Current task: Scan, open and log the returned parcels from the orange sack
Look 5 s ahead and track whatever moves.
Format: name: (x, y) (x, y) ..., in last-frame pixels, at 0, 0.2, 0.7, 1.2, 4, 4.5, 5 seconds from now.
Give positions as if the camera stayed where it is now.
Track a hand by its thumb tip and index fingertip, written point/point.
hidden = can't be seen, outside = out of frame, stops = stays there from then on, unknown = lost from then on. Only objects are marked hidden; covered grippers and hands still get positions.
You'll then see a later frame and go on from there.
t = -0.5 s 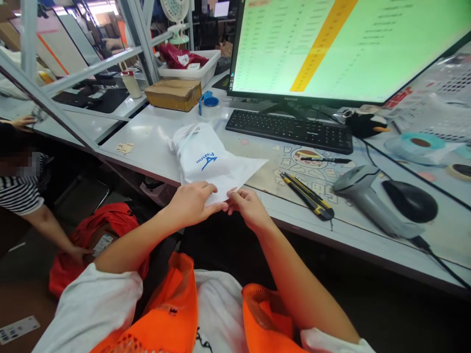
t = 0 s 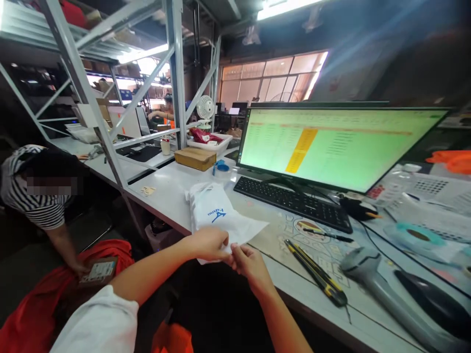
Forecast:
white plastic bag with blue logo: (219, 214) (220, 218) (221, 217) (220, 217) (236, 227) (233, 217) (182, 186)
left hand: (233, 262)/(226, 248) (232, 262)/(226, 249) (230, 259)/(227, 248) (229, 257)/(225, 249) (185, 195)/(184, 205) (187, 187)/(182, 194) (149, 162)/(148, 166)

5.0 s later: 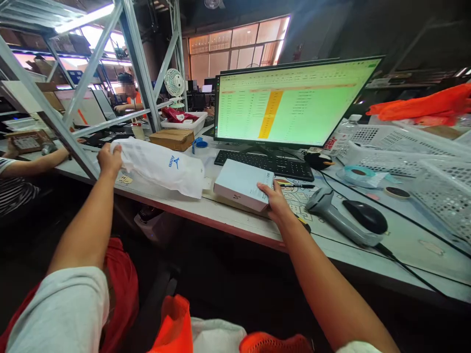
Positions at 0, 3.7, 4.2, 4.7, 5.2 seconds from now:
white product box: (244, 184) (236, 190) (236, 190) (237, 185) (227, 190)
grey barcode scanner: (337, 216) (337, 216) (337, 216) (337, 216) (325, 209)
left hand: (120, 147)/(119, 151) (155, 186)/(155, 187) (200, 175)/(197, 174) (218, 181)/(218, 178) (212, 191)/(205, 174)

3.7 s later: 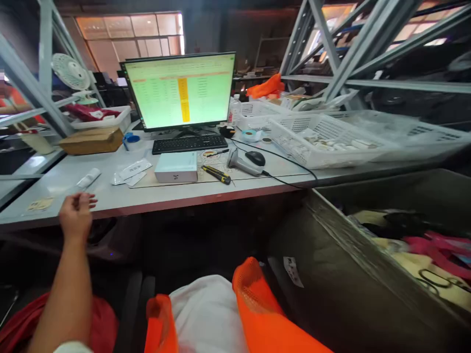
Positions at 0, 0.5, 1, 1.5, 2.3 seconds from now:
grey barcode scanner: (241, 163) (241, 163) (241, 163) (238, 161) (220, 152)
left hand: (89, 192)/(90, 194) (140, 166)/(137, 166) (160, 166)/(160, 163) (156, 175)/(145, 163) (155, 175)/(145, 164)

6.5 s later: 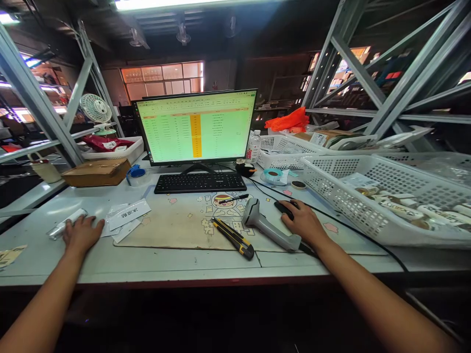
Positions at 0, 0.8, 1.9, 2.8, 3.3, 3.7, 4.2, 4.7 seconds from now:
grey barcode scanner: (266, 224) (266, 224) (266, 224) (266, 224) (251, 210) (225, 214) (233, 212) (237, 216)
white printed sachet: (129, 213) (129, 213) (129, 213) (145, 215) (192, 239) stops
white printed sachet: (110, 225) (110, 225) (110, 225) (110, 225) (110, 225) (110, 225) (115, 216) (161, 225)
left hand: (100, 218)/(92, 218) (102, 218)/(93, 218) (106, 219)/(104, 218) (135, 220)/(138, 216) (189, 269)/(191, 248) (187, 266)/(187, 243) (117, 225)/(118, 221) (107, 215)/(99, 207)

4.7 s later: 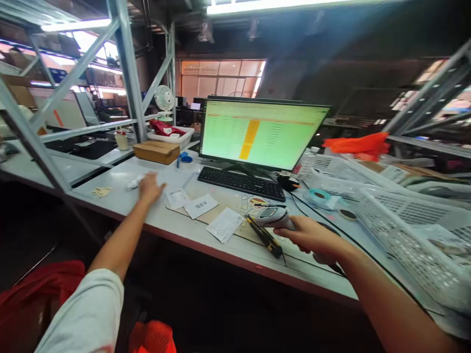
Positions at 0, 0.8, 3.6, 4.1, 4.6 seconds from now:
grey barcode scanner: (278, 219) (280, 220) (291, 231) stops
small white bottle: (135, 183) (213, 188) (236, 195) stops
left hand: (165, 185)/(160, 177) (219, 188)/(214, 187) (221, 186)/(218, 177) stops
right hand: (272, 231)/(274, 230) (282, 226)/(292, 223) unknown

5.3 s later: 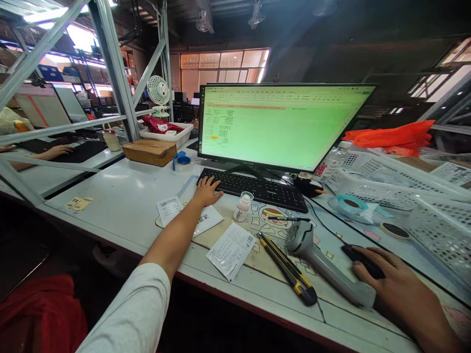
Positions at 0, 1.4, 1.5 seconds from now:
right hand: (351, 258)/(349, 249) (362, 256)/(359, 246) (362, 255)/(359, 245)

